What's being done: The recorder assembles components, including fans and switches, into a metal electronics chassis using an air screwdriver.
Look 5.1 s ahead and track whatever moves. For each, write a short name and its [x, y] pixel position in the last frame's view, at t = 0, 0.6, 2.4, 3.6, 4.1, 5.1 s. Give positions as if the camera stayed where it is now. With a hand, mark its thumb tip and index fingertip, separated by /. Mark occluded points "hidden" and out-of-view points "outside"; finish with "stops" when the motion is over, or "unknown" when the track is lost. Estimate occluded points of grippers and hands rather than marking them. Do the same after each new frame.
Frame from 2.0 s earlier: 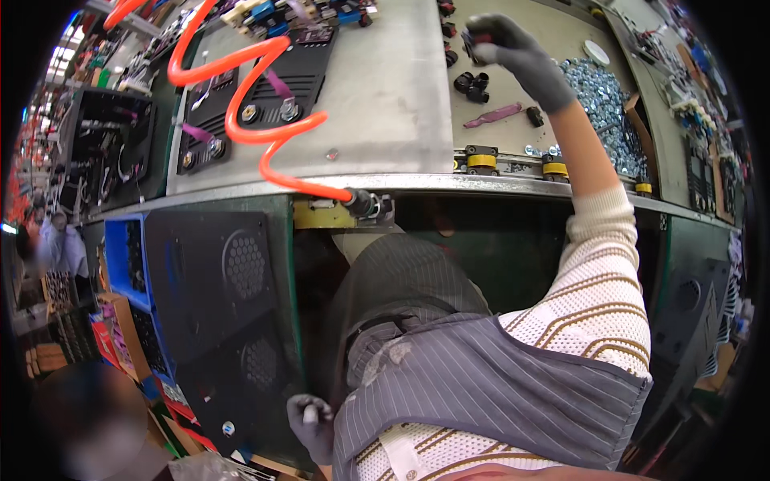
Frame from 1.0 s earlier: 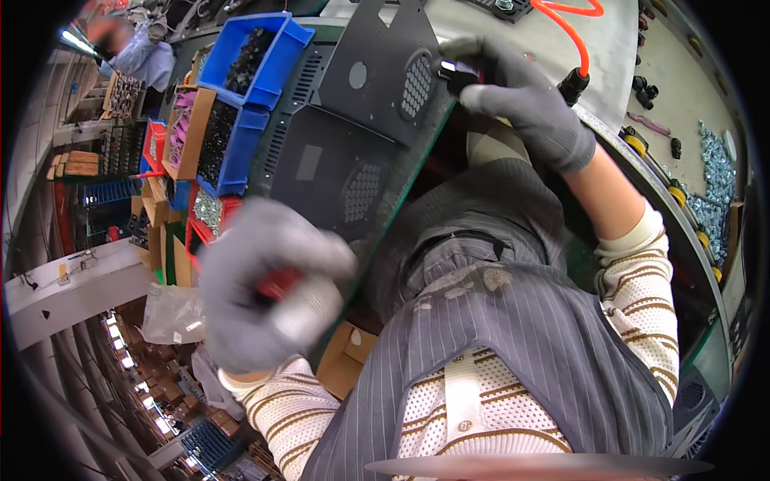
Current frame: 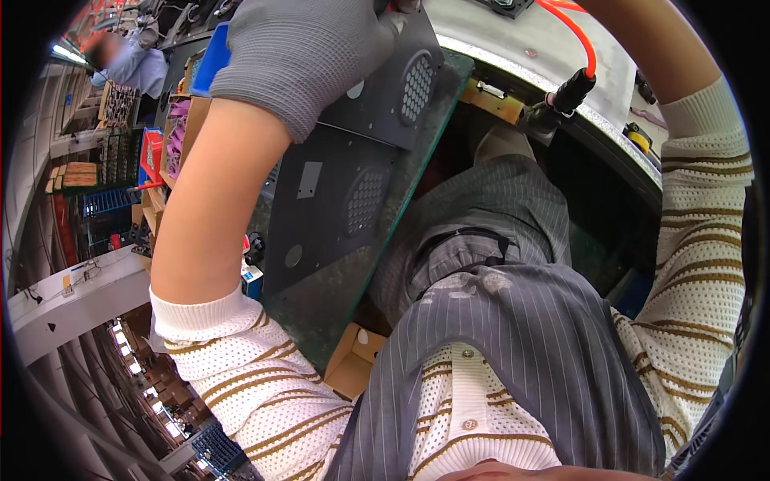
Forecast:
black metal chassis panel: [385, 96] [368, 91] stops
black metal chassis panel: [331, 198] [331, 198] [345, 184] [368, 163] [366, 163] [342, 201]
red rocker switch: hidden [184, 132] [308, 186] stops
black cooling fan: hidden hidden hidden hidden [265, 365] [309, 168]
left hand: [456, 13]/[403, 11] [90, 90]/outside unknown
right hand: outside [280, 122]/[188, 52] [409, 87]/[336, 57] [436, 61]/[428, 16] [438, 66]/[403, 30] unknown

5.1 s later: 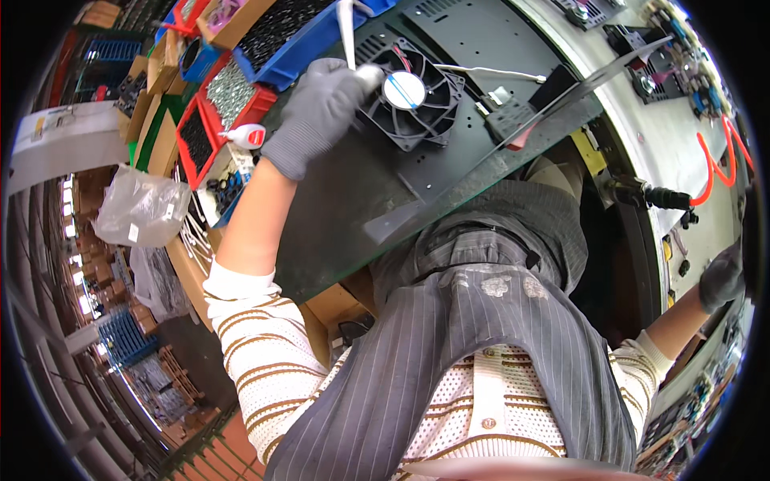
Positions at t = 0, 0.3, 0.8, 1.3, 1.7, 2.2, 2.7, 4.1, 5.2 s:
black cooling fan: [405, 93] [511, 46] [525, 59] stops
air screwdriver with orange hose: [635, 192] [635, 192] [626, 206] [629, 211] [630, 210] [655, 240] [606, 226] [586, 260] [642, 206]
handful of small black screws: hidden hidden hidden hidden hidden [272, 26] [251, 27] [540, 171] hidden
left hand: [375, 88]/[375, 74] [480, 20]/[470, 41] [317, 24]/[303, 11] [323, 18]/[303, 19] [306, 26]/[302, 24] [269, 13]/[282, 8] [240, 15]/[248, 8] [534, 152]/[556, 163] [332, 155]/[349, 164]

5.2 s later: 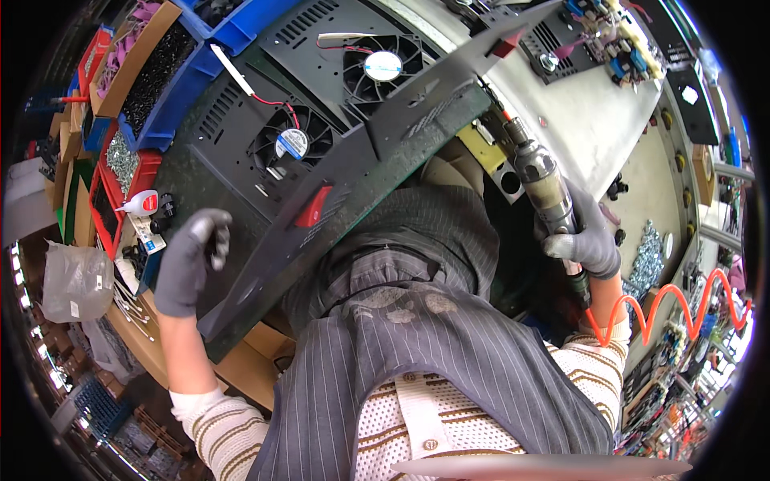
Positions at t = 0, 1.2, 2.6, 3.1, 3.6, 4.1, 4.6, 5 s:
black metal chassis panel: [403, 96] [423, 99] [455, 129] [444, 137] [445, 127] [448, 123] [419, 70] [419, 70]
black cooling fan: [383, 69] hidden [444, 108] [435, 112] [437, 109] [437, 116] [417, 100] hidden
air screwdriver with orange hose: [547, 196] [544, 185] hidden hidden hidden [582, 217] [566, 197] [566, 196]
left hand: [207, 219]/[228, 220] [394, 31]/[373, 32] [438, 66]/[433, 83] [436, 73]/[432, 88] [435, 72]/[429, 85] [442, 89]/[435, 95] [310, 58]/[338, 46] outside/[297, 48]
right hand: [551, 247]/[536, 190] [552, 237]/[533, 184] [578, 253]/[557, 196] [570, 250]/[548, 191] [567, 250]/[553, 183] [559, 245]/[553, 175] [564, 246]/[550, 180] [572, 286]/[527, 177]

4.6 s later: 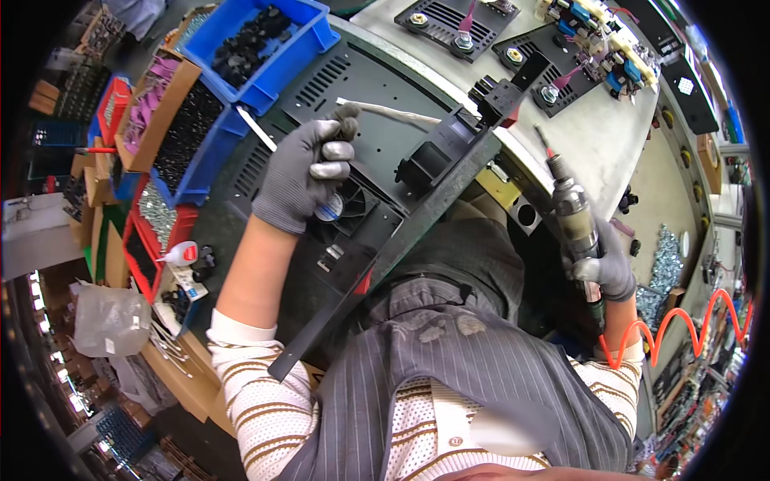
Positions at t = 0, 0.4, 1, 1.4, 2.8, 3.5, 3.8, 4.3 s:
black metal chassis panel: [415, 132] [415, 132] [415, 132] [415, 132] [384, 141] [400, 139] stops
air screwdriver with orange hose: [576, 226] [570, 235] [488, 265] [500, 261] [500, 256] [538, 264] [512, 257] [510, 258]
handful of small black screws: hidden hidden [310, 126] [360, 128] hidden hidden [376, 88] [391, 97]
left hand: [335, 120]/[358, 107] [314, 71]/[329, 128] [295, 80]/[273, 172] [366, 93]/[368, 125] [317, 148]/[336, 136] [307, 95]/[335, 97] [367, 46]/[417, 87] [385, 49]/[430, 90]
right hand: [576, 273]/[561, 211] [579, 313]/[537, 218] [503, 359]/[468, 262] [511, 352]/[480, 261] [516, 318]/[493, 250] [546, 328]/[514, 243] [525, 344]/[495, 242] [521, 344]/[484, 245]

